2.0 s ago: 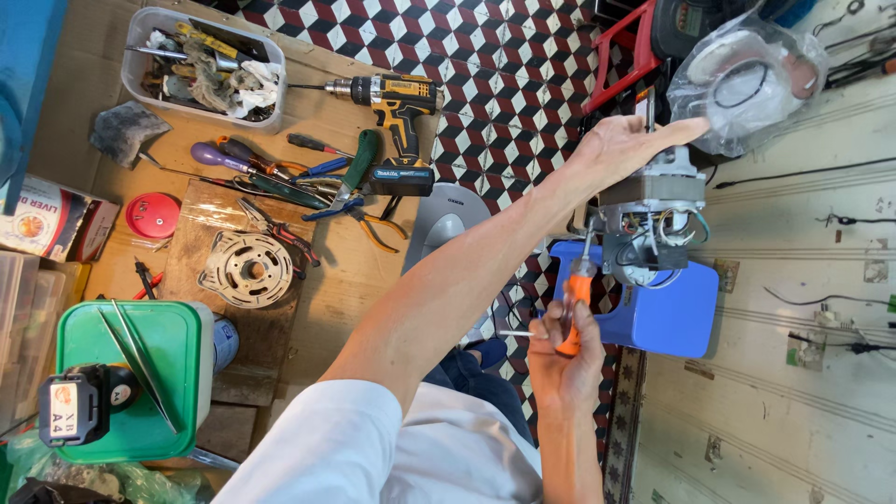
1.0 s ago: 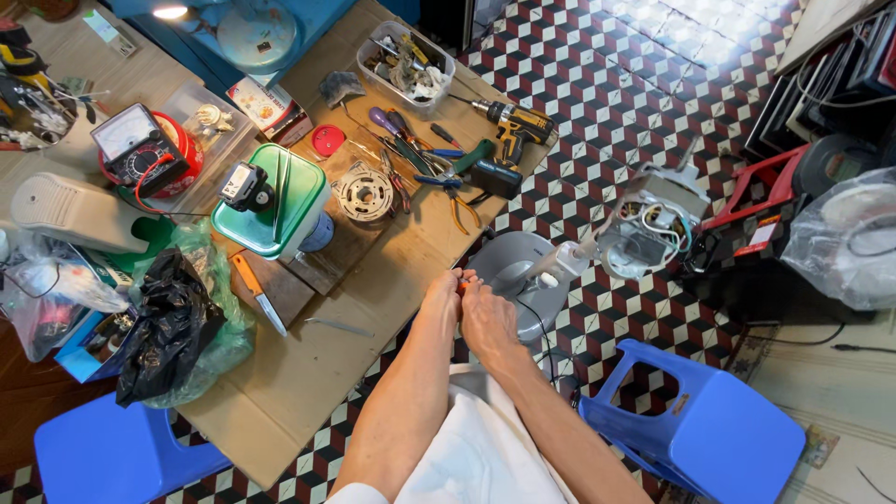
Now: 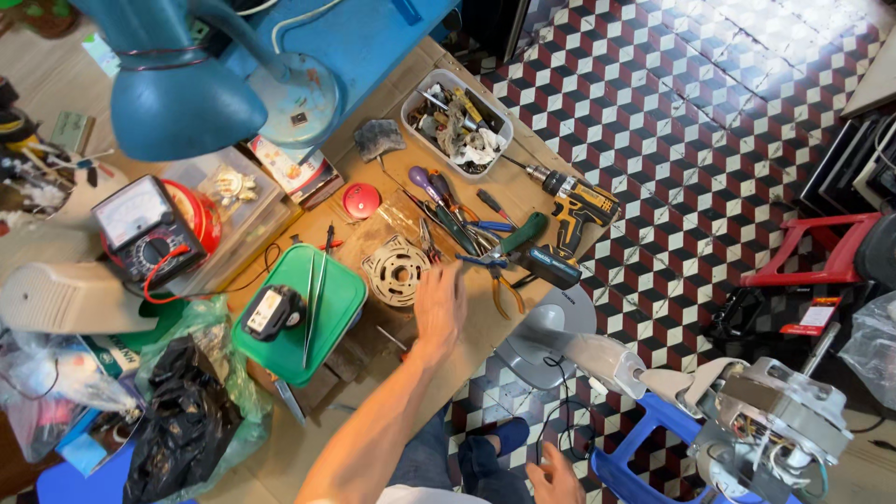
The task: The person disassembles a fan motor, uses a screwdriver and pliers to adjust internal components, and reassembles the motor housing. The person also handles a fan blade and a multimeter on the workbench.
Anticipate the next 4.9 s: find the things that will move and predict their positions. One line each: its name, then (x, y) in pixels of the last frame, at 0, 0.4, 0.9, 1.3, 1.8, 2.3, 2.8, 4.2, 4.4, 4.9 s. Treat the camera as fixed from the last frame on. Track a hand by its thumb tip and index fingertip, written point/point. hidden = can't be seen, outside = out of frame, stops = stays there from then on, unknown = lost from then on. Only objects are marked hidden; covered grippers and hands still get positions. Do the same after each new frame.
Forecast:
orange-handled screwdriver: (430, 252) (437, 348) stops
purple-handled screwdriver: (427, 188) (425, 194) (504, 318) outside outside outside outside stops
left hand: (458, 281)/(457, 268) (454, 235)/(458, 231) (496, 165)/(503, 148) (663, 423)/(666, 411) (721, 420)/(736, 405) (738, 423)/(753, 414) (754, 426)/(767, 417) (753, 430)/(765, 423) stops
right hand: (526, 461)/(545, 435) outside/(549, 494) (543, 456)/(550, 432) (594, 500)/(595, 474) (654, 502)/(659, 482) (672, 502)/(668, 477) outside/(678, 478) outside/(677, 480) stops

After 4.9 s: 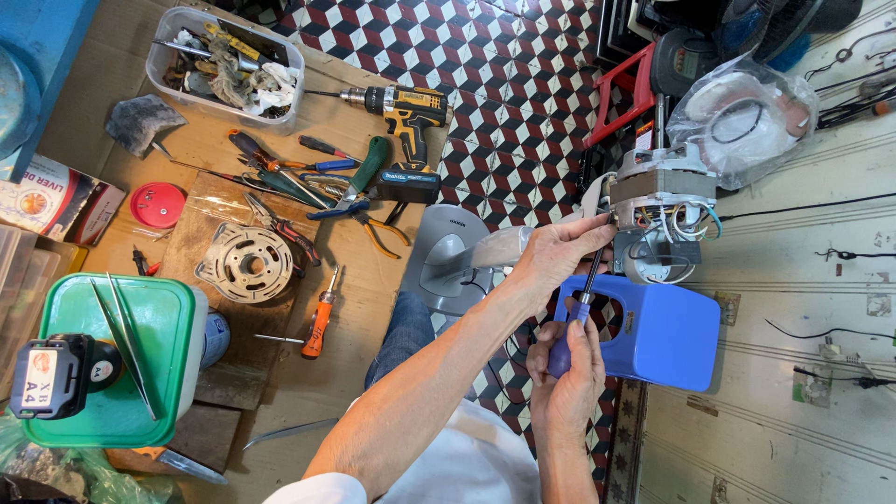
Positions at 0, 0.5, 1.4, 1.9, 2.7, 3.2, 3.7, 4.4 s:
purple-handled screwdriver: (577, 314) (585, 315) (597, 318) (595, 318) (597, 317) stops
left hand: (608, 231)/(617, 223) (603, 234)/(618, 221) (601, 236)/(616, 225) (602, 234)/(615, 223) (607, 232)/(616, 222) (608, 231)/(617, 221) (613, 158)/(599, 150) (694, 152)/(694, 160)
right hand: (582, 324)/(570, 304) (593, 328)/(580, 311) (607, 336)/(586, 311) (610, 337)/(583, 315) (592, 328)/(586, 322) (606, 328)/(584, 317) (599, 328)/(587, 323) (603, 328)/(592, 323)

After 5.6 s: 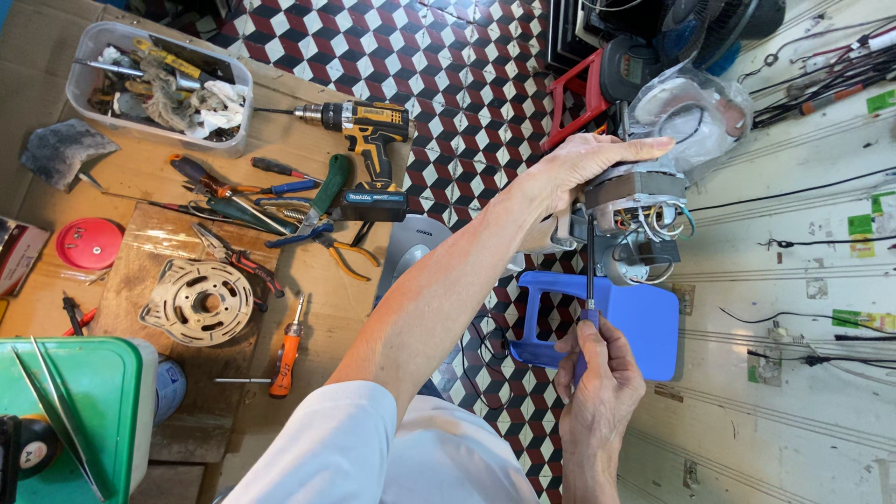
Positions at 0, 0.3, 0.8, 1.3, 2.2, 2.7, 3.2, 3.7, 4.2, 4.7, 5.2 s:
purple-handled screwdriver: (589, 315) (590, 312) (586, 308) (594, 322) (571, 311) (546, 300) (549, 300) (559, 300) (570, 293) (576, 284) (583, 289)
stand fan with exposed motor: (636, 210) (636, 209) (630, 212) (630, 212) (605, 201) (592, 201) (587, 202) (581, 207) (586, 205) (586, 208) (589, 215)
left hand: (661, 150)/(650, 173) (659, 143)/(647, 167) (647, 145)/(637, 163) (646, 146)/(638, 164) (615, 129)/(616, 161) (600, 134)/(597, 160) (594, 132)/(594, 157) (584, 137)/(583, 162) (587, 135)/(583, 160) (593, 136)/(591, 159) (601, 139)/(588, 162)
right hand: (589, 325)/(583, 318) (587, 322)/(588, 303) (578, 319)/(597, 298) (587, 333)/(603, 314) (565, 324)/(581, 305) (545, 313)/(540, 298) (542, 301)/(523, 305) (553, 311)/(562, 284) (565, 304)/(574, 279) (568, 306)/(576, 283) (579, 305)/(589, 279)

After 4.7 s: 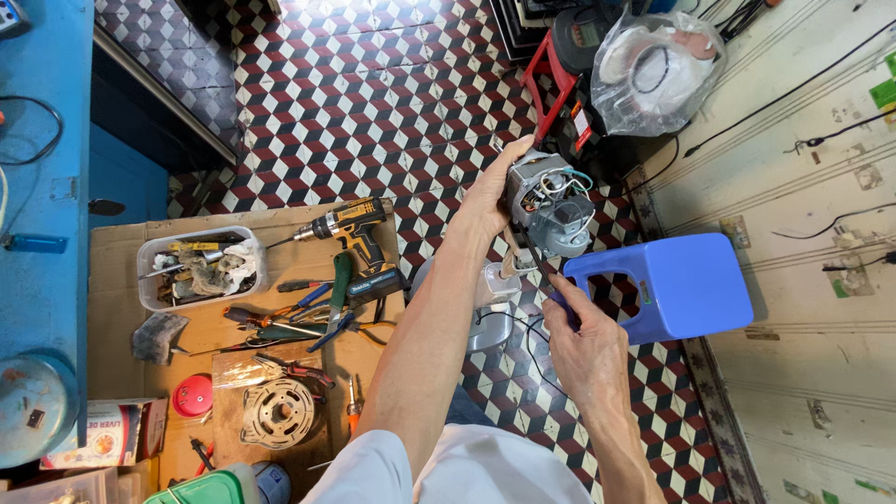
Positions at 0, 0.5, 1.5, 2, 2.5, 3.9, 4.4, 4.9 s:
purple-handled screwdriver: (550, 284) (557, 287) (553, 278) (555, 280) (566, 315) (542, 288) stops
left hand: (524, 138)/(538, 154) (535, 134)/(541, 154) (539, 148)/(543, 165) (535, 153)/(542, 167) (526, 153)/(536, 166) (504, 154)/(522, 162) stops
right hand: (548, 309)/(553, 281) (555, 305)/(561, 275) (561, 317)/(561, 284) (558, 317)/(564, 290) (564, 304)/(558, 304) (548, 292)/(533, 309) stops

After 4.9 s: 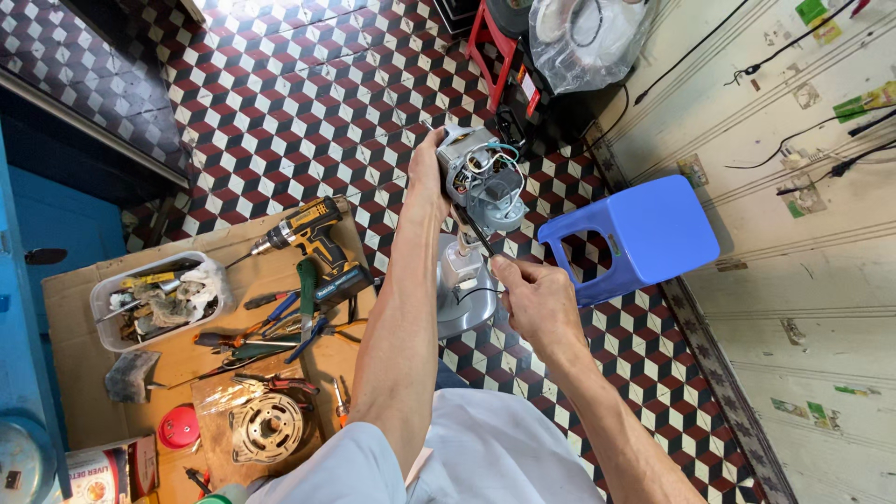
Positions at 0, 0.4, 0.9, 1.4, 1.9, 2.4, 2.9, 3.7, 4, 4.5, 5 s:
purple-handled screwdriver: (491, 255) (491, 255) (503, 266) (504, 268) (520, 279) (519, 278) (513, 289) (489, 342) (539, 317) (496, 308) (492, 299)
stand fan with exposed motor: (482, 176) (483, 175) (485, 172) (497, 176) (509, 185) (504, 187) (500, 198) (462, 202) (444, 215) (415, 224) (412, 228)
left hand: (438, 127)/(457, 133) (439, 127)/(459, 130) (437, 125)/(457, 133) (450, 127)/(468, 137) (458, 133)/(478, 144) (455, 134)/(473, 145) (455, 145)/(474, 152) (454, 146)/(450, 159) (439, 157)/(438, 163) (419, 164)/(421, 169) (415, 163)/(415, 172)
right hand: (498, 258)/(490, 276) (496, 259)/(489, 279) (492, 263)/(502, 270) (496, 275)/(514, 263) (517, 283)/(526, 293) (512, 289)/(525, 291) (514, 303)/(524, 299) (491, 309)/(478, 317) (546, 328)/(530, 322) (506, 316)/(487, 299) (502, 307)/(482, 292)

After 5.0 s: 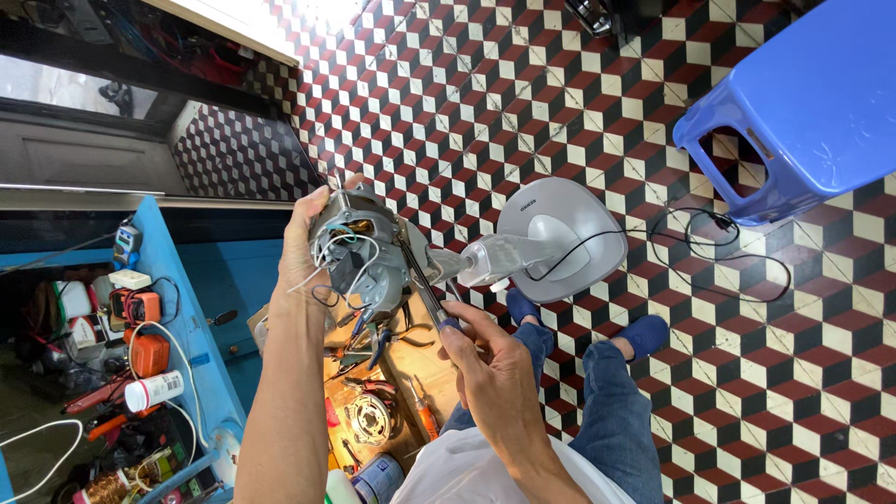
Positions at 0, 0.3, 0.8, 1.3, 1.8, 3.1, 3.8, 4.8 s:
purple-handled screwdriver: (445, 319) (439, 312) (443, 309) (442, 314) (447, 320) (454, 315) (444, 335) (462, 308)
stand fan with exposed motor: (364, 249) (362, 247) (365, 245) (367, 247) (375, 252) (360, 240) (358, 258) (381, 239)
left hand: (321, 190)/(359, 181) (320, 187)/(358, 179) (323, 188)/(362, 178) (322, 192)/(364, 179) (327, 195)/(371, 183) (306, 160)/(353, 173) (321, 173)/(346, 187) (331, 168)/(362, 174)
right hand: (446, 333)/(443, 307) (439, 324)/(438, 299) (444, 322)/(442, 300) (448, 317)/(435, 307) (455, 311)/(437, 313) (452, 299)/(435, 304) (443, 318)/(422, 327) (454, 316)/(466, 299)

